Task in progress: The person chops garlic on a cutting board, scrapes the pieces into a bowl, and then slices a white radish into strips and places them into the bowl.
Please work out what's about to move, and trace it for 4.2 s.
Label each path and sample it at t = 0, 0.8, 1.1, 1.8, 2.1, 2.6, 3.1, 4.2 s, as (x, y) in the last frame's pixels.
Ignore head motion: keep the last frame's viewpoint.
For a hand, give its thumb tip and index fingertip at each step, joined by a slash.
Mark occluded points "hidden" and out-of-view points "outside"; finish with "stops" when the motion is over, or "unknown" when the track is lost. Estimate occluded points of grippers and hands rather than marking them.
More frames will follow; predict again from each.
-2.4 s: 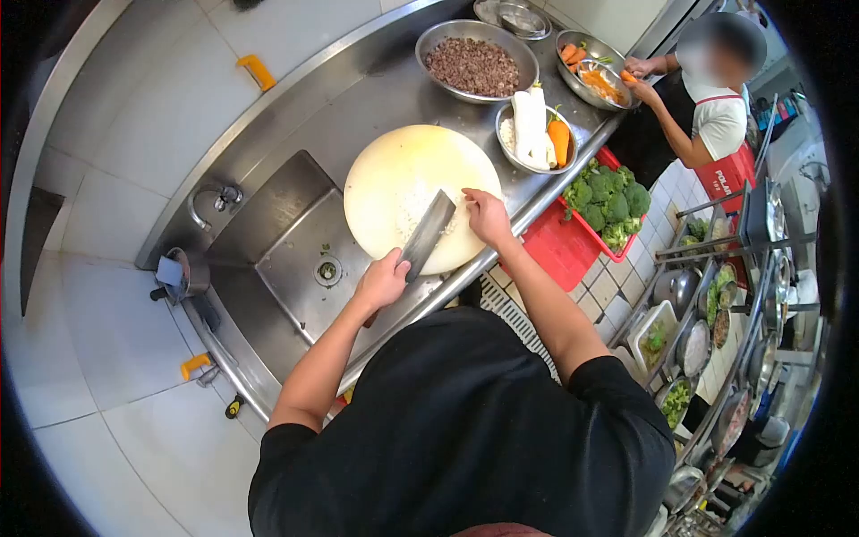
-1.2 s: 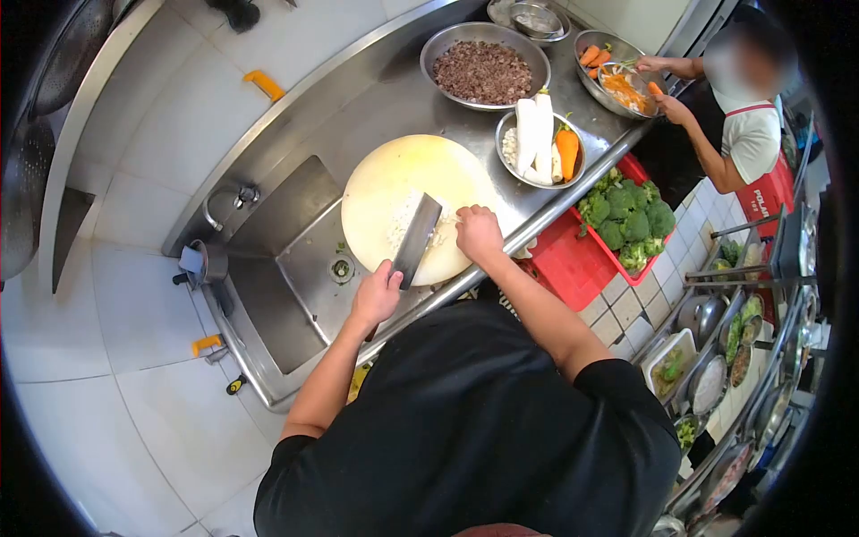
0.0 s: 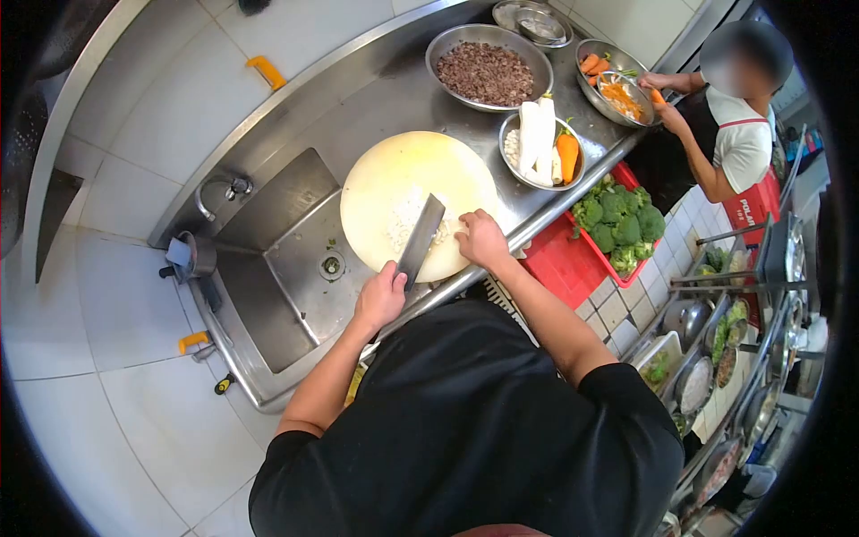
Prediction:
steel cleaver with wooden handle: (420, 240) (413, 235) (416, 237) (438, 247) (437, 245) (440, 249) (427, 232) (397, 254)
left hand: (403, 274)/(394, 275) (398, 268)/(390, 267) (401, 272)/(393, 272) (417, 283)/(410, 280) (416, 282)/(408, 280) (415, 282)/(406, 279) (396, 269)/(395, 257) (391, 281)/(394, 283)
right hand: (461, 233)/(462, 222) (456, 230)/(458, 222) (457, 241)/(457, 231) (465, 249)/(460, 240) (463, 246)/(462, 241) (461, 245)/(462, 241) (465, 232)/(466, 227) (408, 227)/(438, 200)

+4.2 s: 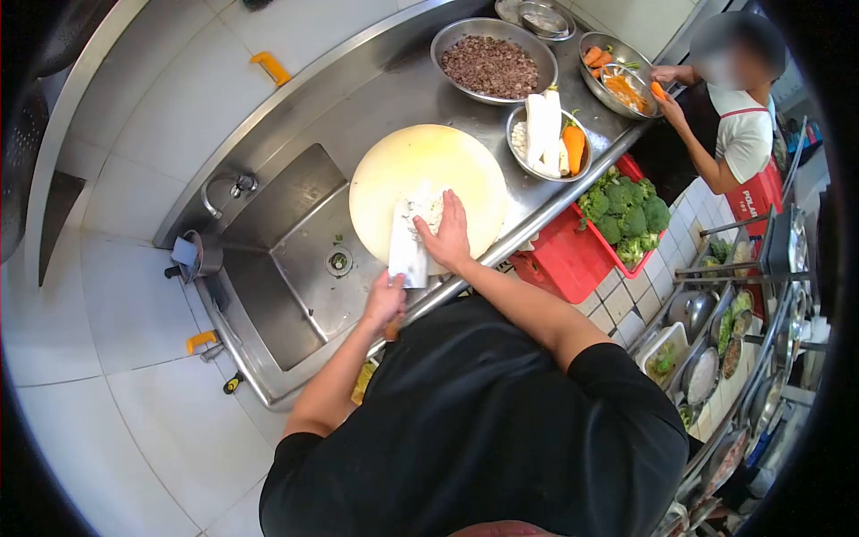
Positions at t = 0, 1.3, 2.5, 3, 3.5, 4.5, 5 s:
steel cleaver with wooden handle: (408, 247) (535, 158) (415, 214) (393, 236) (469, 203) (409, 212) (394, 225)
chopped garlic pile: (425, 215) (557, 141) (548, 148) stops
thick peeled white radish: (536, 128) (536, 128) (536, 128) (536, 128) (536, 128) (532, 142) (556, 105)
left hand: (402, 274)/(405, 276) (523, 174)/(521, 175) (394, 254)/(392, 240) (383, 261)/(389, 264) (466, 236)/(467, 240) (407, 250)/(407, 256) (391, 265)/(388, 269)
right hand: (418, 220)/(448, 193) (544, 124)/(566, 112) (452, 177)/(460, 153) (432, 211)/(453, 188) (483, 174)/(497, 160) (526, 104)/(535, 91) (559, 85)/(568, 68)

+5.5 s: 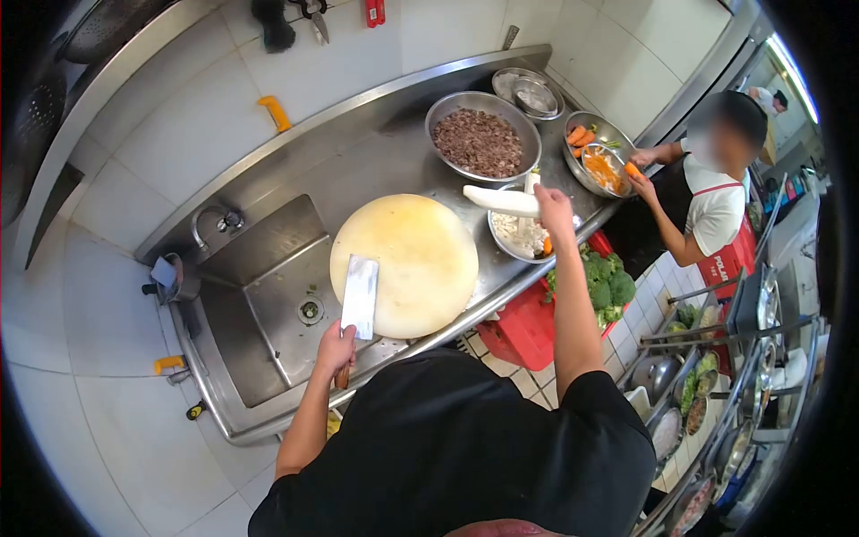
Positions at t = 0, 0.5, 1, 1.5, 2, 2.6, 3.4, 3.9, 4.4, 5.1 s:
steel cleaver with wooden handle: (360, 297) (360, 297) (361, 297) (361, 297) (384, 285) (380, 278) (434, 262) (510, 253) (491, 249) (404, 274)
thick peeled white radish: (503, 201) (437, 248) (466, 162) stops
long peeled white radish with green stem: (532, 189) (532, 189) (532, 189) (528, 210) (525, 206) (512, 214) (541, 197) (563, 198) (566, 167) (487, 148)
left hand: (353, 327)/(355, 326) (354, 328)/(352, 328) (357, 329)/(352, 326) (355, 328)/(352, 326) (368, 318)/(361, 318) (363, 313)/(358, 315) (408, 288)/(407, 300) (488, 264)/(484, 274) (469, 271)/(466, 281) (395, 306)/(395, 317)
right hand: (535, 185)/(534, 198) (459, 233)/(460, 243) (492, 150)/(494, 156) (519, 176)/(537, 178) (521, 179)/(538, 176) (502, 221)/(513, 203) (558, 175)/(556, 173) (583, 179)/(583, 176) (577, 145)/(587, 145) (495, 179)/(494, 181)

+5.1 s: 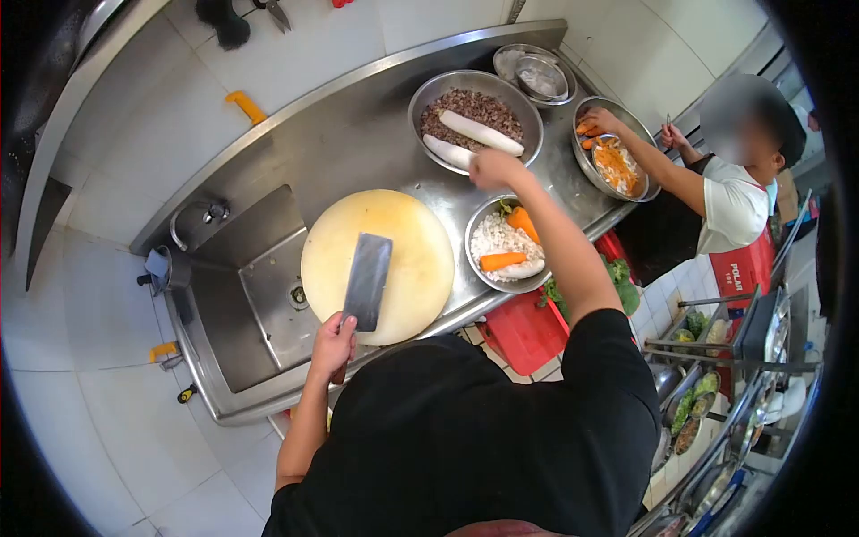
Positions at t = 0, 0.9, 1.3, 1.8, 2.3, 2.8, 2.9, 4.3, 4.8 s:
steel cleaver with wooden handle: (366, 283) (351, 281) (350, 286) (338, 283) (335, 293) (329, 298) (327, 300) (304, 298) (347, 312)
small peeled white radish: (521, 270) (524, 264) (517, 265) (509, 265) (497, 233) (386, 286) (387, 286) hidden (482, 273)
left hand: (354, 317)/(355, 328) (337, 315)/(337, 326) (335, 320)/(337, 327) (328, 317)/(328, 323) (323, 325)/(324, 323) (315, 328)/(312, 320) (315, 332)/(311, 324) (299, 333)/(301, 328) (329, 342)/(327, 339)
right hand: (479, 177)/(479, 178) (530, 264)/(532, 246) (530, 245)/(536, 231) (513, 269)/(532, 254) (508, 220)/(523, 203) (392, 285)/(393, 267) (393, 287)/(395, 270) (374, 305)/(372, 298) (464, 266)/(470, 237)

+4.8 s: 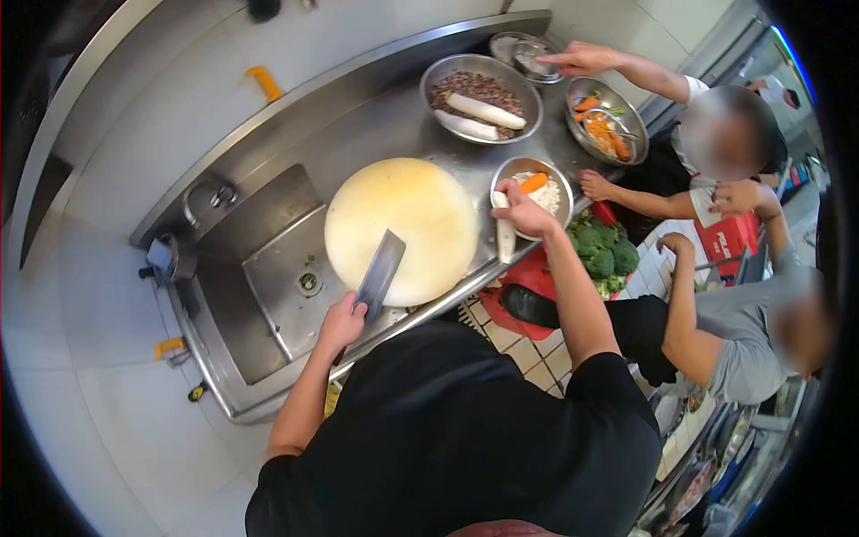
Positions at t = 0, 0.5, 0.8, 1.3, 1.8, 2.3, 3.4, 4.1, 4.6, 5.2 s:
steel cleaver with wooden handle: (380, 274) (352, 238) (348, 245) (346, 249) (352, 250) (357, 252) (359, 248) (356, 233) (370, 266) (424, 279)
small peeled white radish: (505, 228) (431, 248) (431, 248) (431, 248) (431, 248) (431, 248) (431, 248) (431, 248) (426, 253) (475, 203)
yellow-handled knife: (264, 83) (264, 83) (264, 83) (261, 81) (232, 39) (342, 8) (640, 69) (700, 67) (700, 67) hidden
left hand: (363, 306)/(359, 305) (340, 283)/(337, 268) (343, 290)/(341, 268) (338, 295)/(337, 271) (341, 296)/(339, 269) (343, 299)/(340, 269) (349, 295)/(343, 268) (350, 278)/(340, 262) (357, 301)/(352, 295) (395, 306)/(395, 295)
right hand: (493, 216)/(494, 191) (402, 219)/(404, 207) (337, 146)/(347, 141) (261, 98)/(277, 94) (231, 51)/(248, 46) (333, 11)/(344, 19) (613, 61)/(616, 62) (450, 213)/(450, 203) (422, 263)/(425, 245) (469, 204)/(480, 190)

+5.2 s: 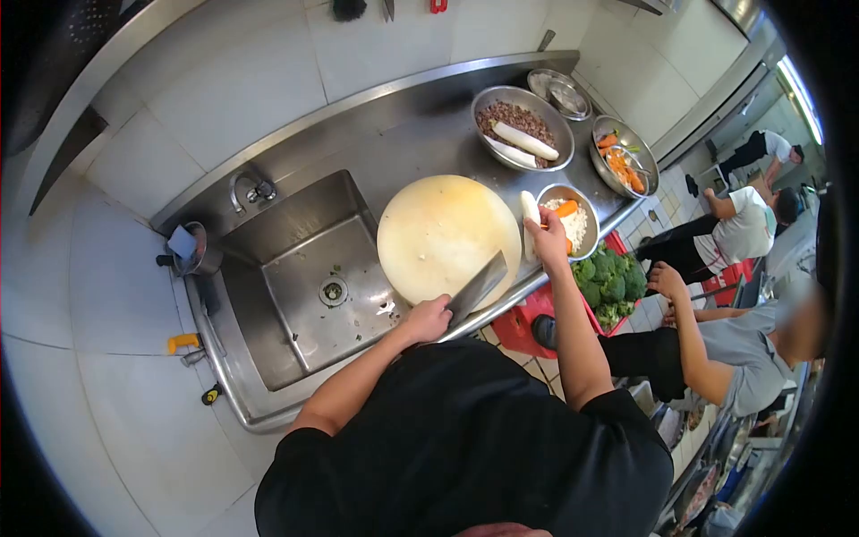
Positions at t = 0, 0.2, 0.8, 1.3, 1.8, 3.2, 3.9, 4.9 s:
steel cleaver with wooden handle: (476, 289) (450, 281) (359, 234) (415, 281) (455, 260) (453, 267) (444, 281) (461, 256)
small peeled white radish: (530, 220) (505, 227) (516, 244) (495, 231) (482, 267) (462, 268) (463, 264) (473, 260)
left hand: (449, 313)/(446, 303) (428, 310)/(424, 300) (361, 274)/(360, 276) (410, 312)/(404, 306) (445, 298)/(436, 293) (432, 312)/(428, 306) (429, 318)/(421, 314) (445, 288)/(436, 283)
right hand: (523, 221)/(532, 210) (500, 235)/(511, 219) (387, 306)/(382, 304) (478, 243)/(486, 222) (480, 272)/(480, 261) (463, 280)/(457, 268) stops

